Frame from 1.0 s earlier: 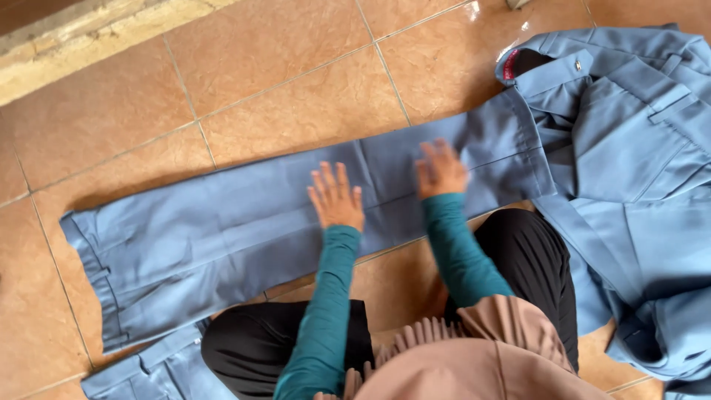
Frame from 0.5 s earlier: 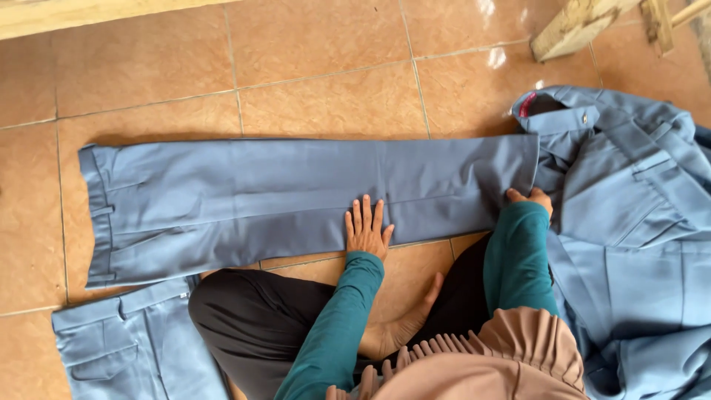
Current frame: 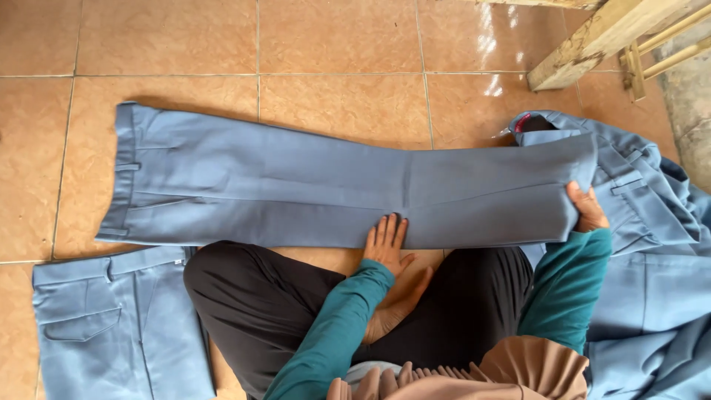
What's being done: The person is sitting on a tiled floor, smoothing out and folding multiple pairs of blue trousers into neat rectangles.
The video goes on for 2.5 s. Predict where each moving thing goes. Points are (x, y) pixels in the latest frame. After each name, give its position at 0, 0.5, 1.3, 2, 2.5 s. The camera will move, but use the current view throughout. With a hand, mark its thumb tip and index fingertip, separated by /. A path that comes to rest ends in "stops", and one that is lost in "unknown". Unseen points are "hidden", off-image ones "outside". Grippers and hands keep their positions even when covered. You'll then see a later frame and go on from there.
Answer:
blue trousers: (339, 194) (321, 204) (298, 191) (304, 191) (304, 191)
left hand: (417, 254)/(404, 219) (427, 269)/(431, 264) (315, 224)/(304, 214) (354, 210)/(347, 188) (371, 184)/(373, 163)
right hand: (573, 185)/(587, 189) (426, 164)/(455, 147) (429, 215)/(430, 208) (403, 215)/(415, 196) (391, 186)/(396, 167)

